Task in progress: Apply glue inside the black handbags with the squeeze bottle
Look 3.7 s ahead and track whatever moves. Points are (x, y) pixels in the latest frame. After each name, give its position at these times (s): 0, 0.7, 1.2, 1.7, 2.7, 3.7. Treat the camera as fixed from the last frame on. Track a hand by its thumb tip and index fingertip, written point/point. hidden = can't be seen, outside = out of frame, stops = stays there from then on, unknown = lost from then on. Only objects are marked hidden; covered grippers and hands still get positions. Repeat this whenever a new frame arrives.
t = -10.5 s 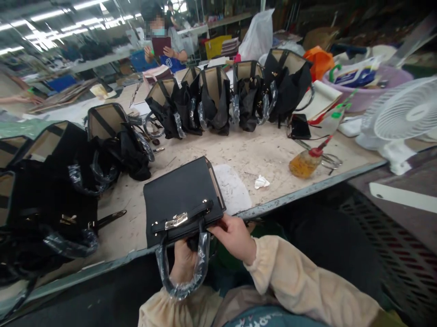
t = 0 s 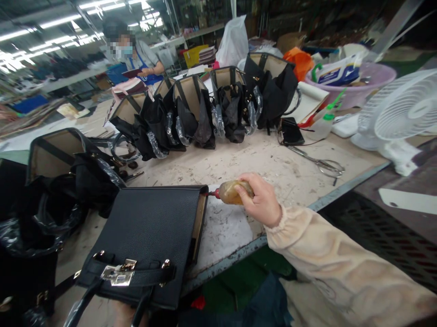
black handbag with gold clasp: hidden hidden (129, 295) (133, 298) (125, 292) (118, 285)
amber glue bottle with red nozzle: (233, 192) (233, 194) (237, 219) (225, 229) (212, 229) (209, 226)
right hand: (238, 187)/(236, 183) (236, 189)/(234, 185) (238, 209)/(236, 204) (224, 218)/(222, 216) (211, 224)/(208, 223) (210, 223)/(207, 220)

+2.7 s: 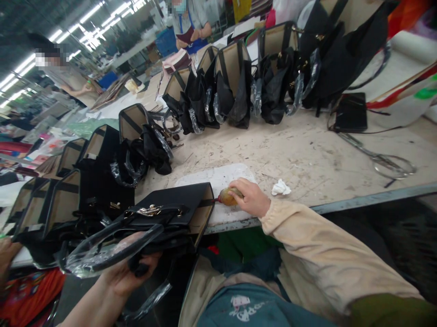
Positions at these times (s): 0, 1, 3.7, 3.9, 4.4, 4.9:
black handbag with gold clasp: (172, 216) (168, 211) (166, 228) (170, 226) (180, 220) (174, 212)
amber glue bottle with red nozzle: (230, 196) (228, 194) (207, 251) (213, 244) (201, 243) (236, 229)
left hand: (150, 238)/(143, 236) (150, 234)/(150, 227) (176, 268)/(178, 254) (171, 275)/(160, 265) (183, 243)/(190, 232) (166, 207)/(165, 195)
right hand: (230, 193)/(228, 191) (229, 191)/(228, 189) (200, 237)/(190, 245) (207, 239)/(198, 241) (199, 236)/(182, 238) (252, 203)/(225, 200)

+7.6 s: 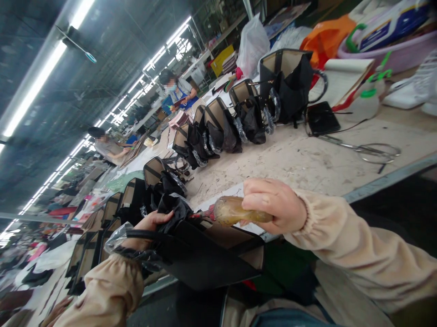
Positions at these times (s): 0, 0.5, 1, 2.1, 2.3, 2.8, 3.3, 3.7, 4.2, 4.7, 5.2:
black handbag with gold clasp: (207, 254) hidden hidden (204, 252) (204, 251) (204, 238) (202, 233) (200, 229) stops
amber glue bottle with red nozzle: (235, 211) (233, 210) (235, 207) (237, 205) (237, 205) (238, 198) (238, 194) (238, 195) (238, 193) (239, 195) (241, 196)
right hand: (242, 221)/(242, 214) (242, 220)/(242, 210) (242, 215)/(243, 205) (243, 210)/(244, 203) (243, 211)/(243, 204) (242, 203)/(242, 196) (241, 200)/(242, 193) stops

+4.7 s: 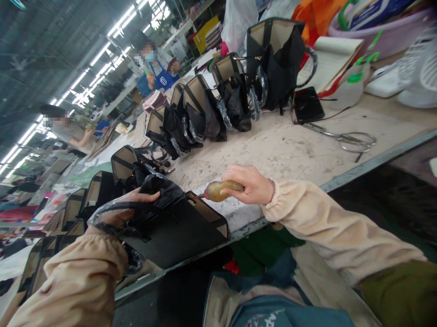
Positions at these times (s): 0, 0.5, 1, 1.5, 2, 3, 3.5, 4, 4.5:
amber glue bottle with red nozzle: (220, 191) (222, 192) (223, 196) (228, 204) (227, 201) (231, 202) (232, 207) (233, 209) (236, 216)
right hand: (221, 195)/(223, 188) (223, 195)/(224, 189) (225, 198)/(226, 193) (229, 204)/(230, 200) (230, 203)/(230, 198) (234, 204)/(236, 198) (235, 209)/(236, 203) (237, 214)/(237, 207) (239, 220)/(240, 214)

